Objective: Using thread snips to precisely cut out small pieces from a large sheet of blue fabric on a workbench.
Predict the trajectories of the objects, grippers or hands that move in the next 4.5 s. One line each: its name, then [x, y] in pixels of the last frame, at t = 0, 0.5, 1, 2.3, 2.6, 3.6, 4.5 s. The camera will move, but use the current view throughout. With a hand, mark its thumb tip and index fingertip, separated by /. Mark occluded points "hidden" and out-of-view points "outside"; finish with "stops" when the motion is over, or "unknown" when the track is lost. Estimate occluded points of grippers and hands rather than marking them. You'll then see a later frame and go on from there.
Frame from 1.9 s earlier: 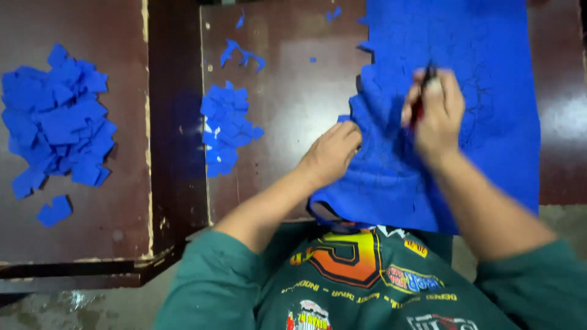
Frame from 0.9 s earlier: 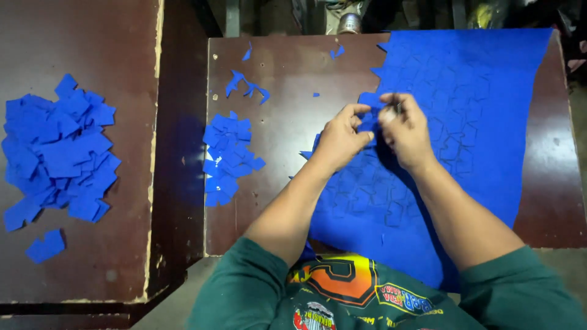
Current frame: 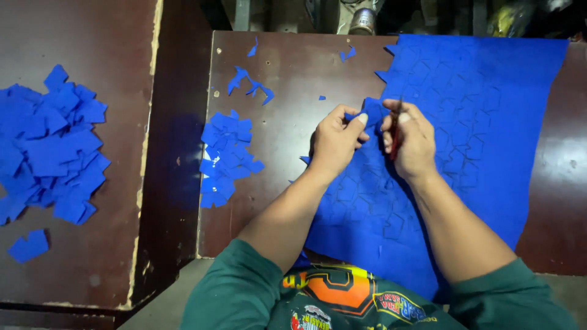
large blue fabric sheet: [442, 154] [436, 168] [429, 171] [423, 167] [423, 167] stops
red-handled thread snips: [397, 131] [390, 153] [386, 157] [379, 146] [380, 146] [384, 143] [389, 140]
left hand: [364, 119]/[364, 117] [362, 123]/[363, 117] [371, 128]/[369, 122] [368, 123]/[366, 120] [368, 125]/[368, 122] [369, 130]/[369, 126] [370, 136]/[372, 130]
right hand: [402, 114]/[387, 103] [396, 138]/[384, 130] [389, 145]/[379, 143] [383, 138]/[371, 139] [384, 136]/[372, 139] [387, 136]/[377, 143] [394, 133]/[382, 138]

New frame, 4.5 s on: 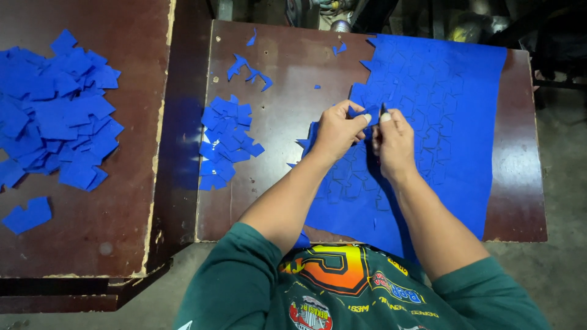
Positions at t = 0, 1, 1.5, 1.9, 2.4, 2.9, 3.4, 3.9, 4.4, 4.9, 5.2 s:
red-handled thread snips: [382, 123] [385, 134] [371, 133] [370, 130] stops
left hand: [365, 120]/[366, 115] [362, 110]/[362, 113] [360, 105]/[361, 108] [361, 108]/[362, 110] [360, 108]/[362, 111] [360, 109]/[361, 111] [358, 107]/[359, 109] [358, 105]/[359, 109] [366, 112]/[365, 112] stops
right hand: [386, 116]/[375, 122] [393, 116]/[374, 115] [375, 122]/[361, 123] [373, 122]/[361, 125] stops

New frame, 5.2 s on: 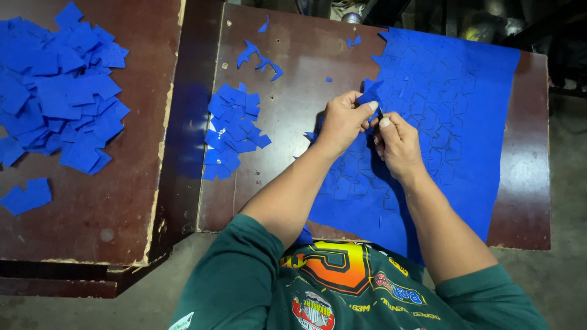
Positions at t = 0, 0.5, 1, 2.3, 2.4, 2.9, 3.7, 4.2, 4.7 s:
red-handled thread snips: [380, 126] [381, 126] [381, 126] [387, 123] [388, 122] [400, 129] [393, 135] [379, 134] [376, 134]
left hand: [375, 106]/[375, 108] [374, 106]/[375, 109] [375, 108]/[376, 112] [376, 108]/[379, 116] [376, 109]/[378, 117] [379, 123]/[382, 111] [365, 101]/[368, 97] [362, 94]/[363, 93] [366, 98]/[367, 96]
right hand: [383, 119]/[372, 125] [385, 118]/[373, 124] [386, 118]/[375, 125] [391, 116]/[378, 123] [392, 116]/[379, 123] [400, 112]/[397, 108] [401, 118]/[383, 108] [386, 123]/[375, 114] [383, 121]/[369, 120]

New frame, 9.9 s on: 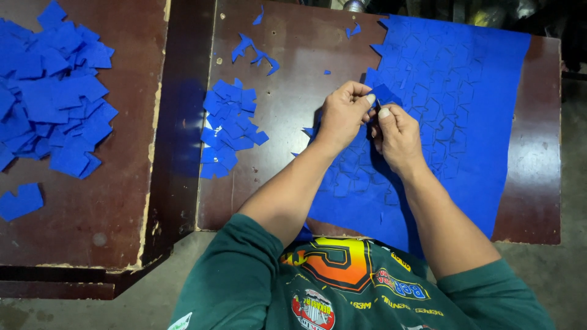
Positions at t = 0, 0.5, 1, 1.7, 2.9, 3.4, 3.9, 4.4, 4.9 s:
red-handled thread snips: [378, 118] [377, 118] [379, 116] [402, 109] [382, 122] stops
left hand: [371, 98]/[373, 94] [371, 95]/[372, 93] [368, 94]/[370, 90] [378, 112]/[380, 104] [366, 92]/[368, 93] [368, 93]/[369, 94] [373, 99]/[374, 98] stops
right hand: [384, 108]/[371, 117] [383, 108]/[371, 117] [384, 109]/[371, 116] [380, 112]/[389, 104] [385, 117]/[372, 110] [383, 117]/[371, 116] stops

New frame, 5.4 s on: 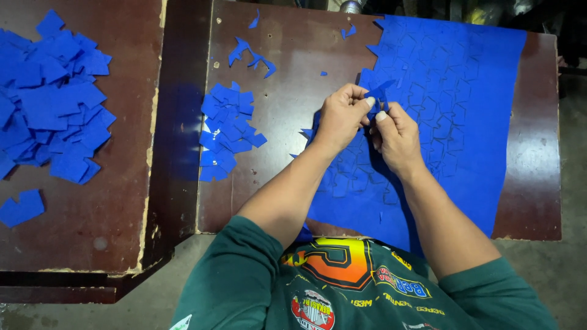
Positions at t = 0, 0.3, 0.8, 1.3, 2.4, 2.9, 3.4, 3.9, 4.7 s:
red-handled thread snips: [379, 121] [379, 120] [392, 113] [385, 123] [374, 118] stops
left hand: [370, 100]/[371, 99] [370, 100]/[370, 99] [375, 108]/[376, 99] [359, 94]/[358, 92] [368, 99]/[367, 99] [369, 101]/[370, 104] stops
right hand: [381, 113]/[372, 119] [379, 113]/[371, 120] [377, 115]/[384, 107] [391, 115]/[381, 98] [377, 115]/[368, 113] stops

